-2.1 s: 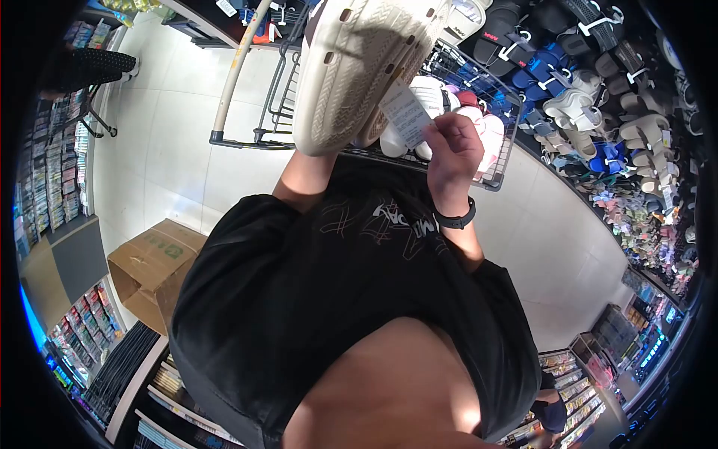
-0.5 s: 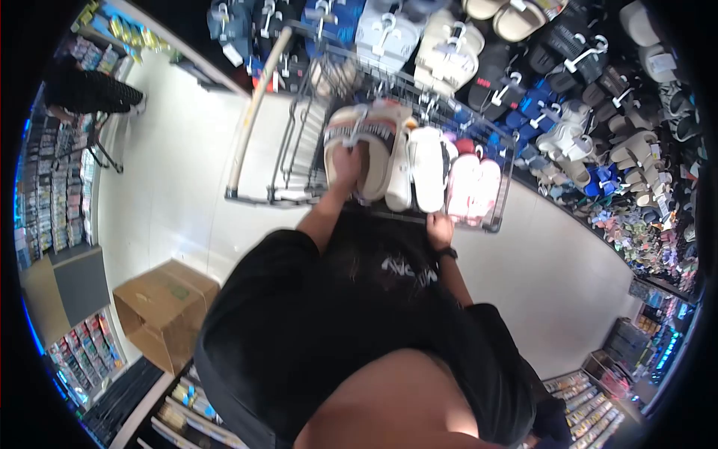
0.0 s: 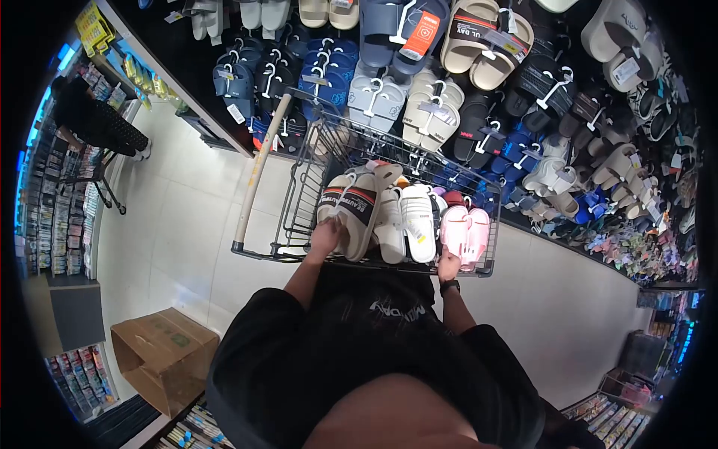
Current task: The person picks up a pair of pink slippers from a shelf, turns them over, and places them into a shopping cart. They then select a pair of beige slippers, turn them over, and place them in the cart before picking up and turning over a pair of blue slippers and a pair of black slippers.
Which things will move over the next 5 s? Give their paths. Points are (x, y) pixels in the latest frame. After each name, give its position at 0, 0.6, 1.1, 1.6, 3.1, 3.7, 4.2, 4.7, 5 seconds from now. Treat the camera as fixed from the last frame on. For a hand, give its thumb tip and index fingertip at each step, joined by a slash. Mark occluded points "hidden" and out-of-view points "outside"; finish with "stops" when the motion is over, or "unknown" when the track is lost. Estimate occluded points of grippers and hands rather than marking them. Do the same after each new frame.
beige slippers with dark striped straps: (348, 211) (393, 249) stops
wire shopping cart: (376, 196) (372, 195) (378, 196) (389, 212) (425, 241) (431, 244) (435, 246) (431, 246) (428, 247)
left hand: (343, 225)/(334, 228) (338, 246)/(329, 246) (338, 251)/(326, 251) (351, 261)/(336, 262) (380, 293)/(367, 295) (387, 296)/(373, 296) (390, 291)/(376, 295) stops
right hand: (444, 246)/(437, 261) (433, 252)/(436, 259) (434, 267)/(444, 262) (437, 273)/(444, 279) (468, 298)/(471, 301) (471, 298)/(474, 300) stops

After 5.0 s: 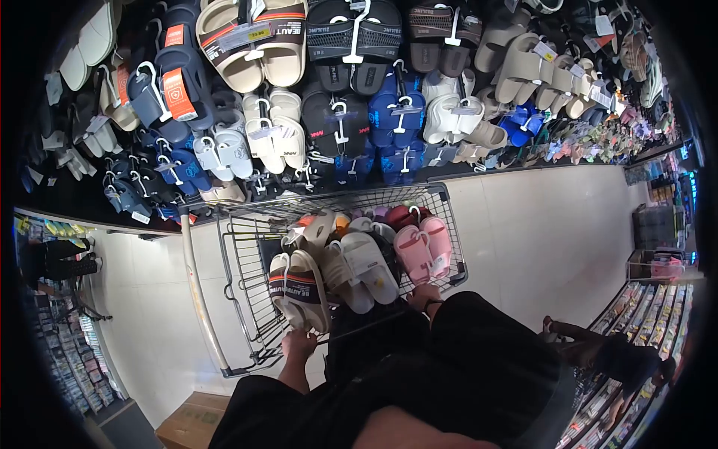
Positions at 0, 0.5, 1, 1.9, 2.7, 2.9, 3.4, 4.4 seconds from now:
wire shopping cart: (331, 272) (360, 264) (392, 267) (409, 259) (419, 249) (432, 245) (463, 240) (492, 208)
left hand: (312, 335)/(303, 335) (348, 337)/(339, 338) (387, 337)/(377, 338) (398, 326)/(388, 325) (407, 317)/(397, 324) (423, 310)/(411, 318) (442, 305)/(431, 311) (480, 271)/(467, 270)
right hand: (408, 296)/(417, 298) (436, 289)/(445, 291) (465, 286)/(471, 287) (474, 282)/(480, 284) (480, 278)/(481, 277) (488, 275)/(488, 275) (510, 271)/(510, 272) (532, 236)/(531, 230)

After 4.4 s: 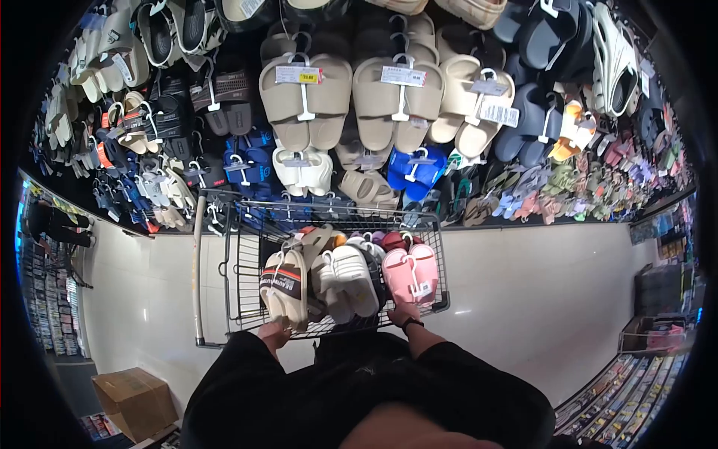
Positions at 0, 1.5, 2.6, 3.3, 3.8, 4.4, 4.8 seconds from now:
wire shopping cart: (325, 269) (367, 293) (401, 289) (414, 267) (432, 263) (467, 261) (488, 265)
left hand: (288, 330)/(280, 325) (339, 362)/(332, 359) (374, 348)/(364, 355) (387, 333)/(379, 342) (412, 324)/(405, 335) (466, 323)/(458, 328) (497, 330)/(492, 325)
right hand: (389, 312)/(397, 305) (438, 318)/(442, 319) (469, 316)/(470, 316) (485, 307)/(485, 303) (498, 303)/(498, 299) (522, 302)/(519, 293) (534, 303)/(532, 293)

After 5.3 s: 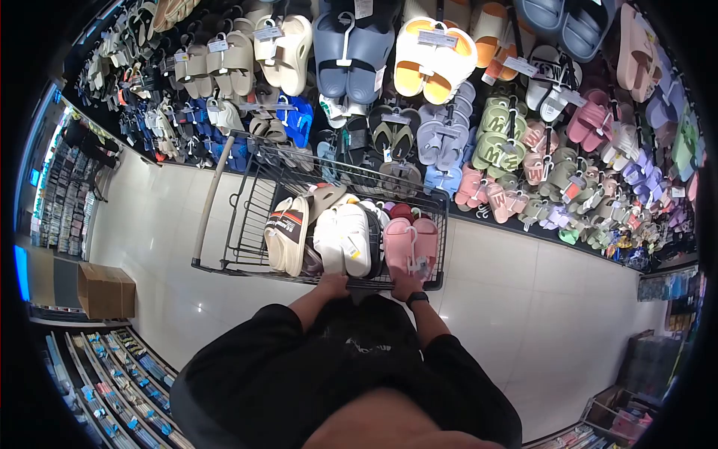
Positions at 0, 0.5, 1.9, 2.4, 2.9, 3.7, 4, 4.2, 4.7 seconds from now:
wire shopping cart: (328, 219) (347, 227) (400, 247) (414, 244) (412, 236) (421, 237) (425, 241) (429, 245) (452, 257)
left hand: (346, 294)/(343, 284) (358, 297)/(355, 290) (413, 312)/(406, 305) (419, 307)/(414, 302) (418, 306)/(416, 303) (436, 297)/(431, 292) (441, 297)/(436, 291) (445, 301)/(440, 294) (468, 314)/(461, 308)
right hand: (395, 290)/(395, 282) (409, 301)/(409, 296) (458, 308)/(460, 299) (464, 306)/(468, 295) (470, 303)/(469, 295) (482, 296)/(481, 292) (485, 297)/(485, 294) (486, 300)/(486, 298) (503, 310)/(502, 304)

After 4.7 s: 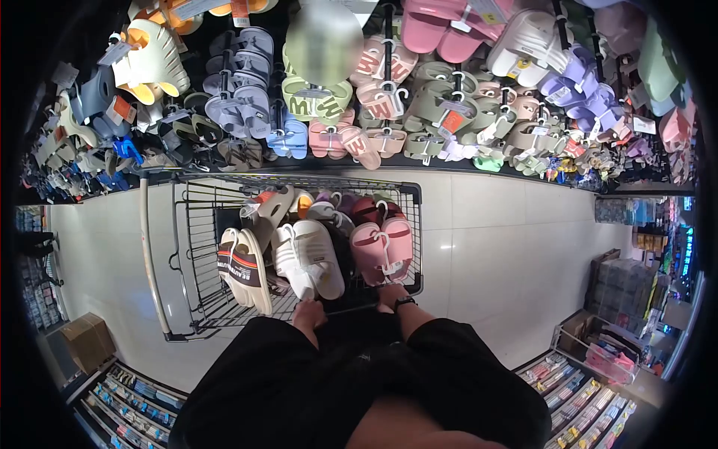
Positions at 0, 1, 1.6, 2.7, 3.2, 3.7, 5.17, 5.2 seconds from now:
wire shopping cart: (288, 251) (337, 234) (351, 220) (392, 209) (411, 210) (416, 211) (409, 209) (407, 210)
left hand: (325, 319)/(317, 312) (378, 308)/(368, 304) (391, 298)/(381, 293) (478, 242)/(465, 241) (481, 242)/(463, 252) (480, 246)/(461, 254) (481, 253)/(464, 251) (480, 253)/(463, 251)
right hand: (382, 305)/(383, 296) (433, 289)/(433, 284) (444, 275)/(437, 265) (522, 196)/(517, 197) (523, 278)/(522, 280) (524, 242)/(520, 244) (512, 234)/(509, 237) (512, 234)/(509, 237)

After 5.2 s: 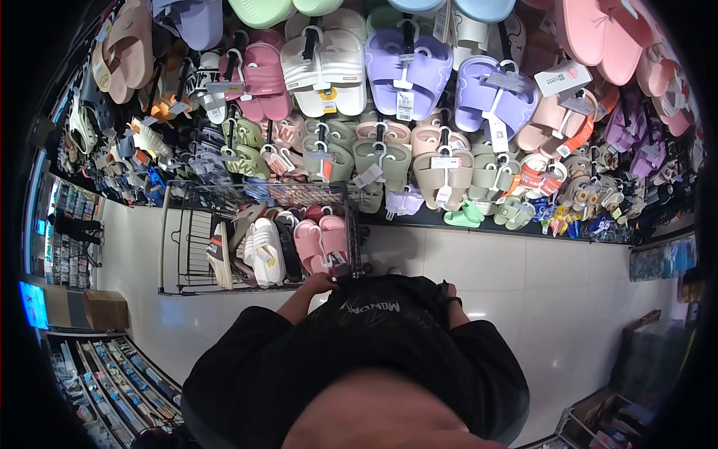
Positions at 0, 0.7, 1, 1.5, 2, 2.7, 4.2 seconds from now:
left hand: (339, 290)/(330, 284) (338, 289)/(331, 284) (337, 289)/(331, 285) (338, 290)/(331, 284) (334, 290)/(330, 281) (315, 271)/(310, 274) (331, 263)/(327, 266)

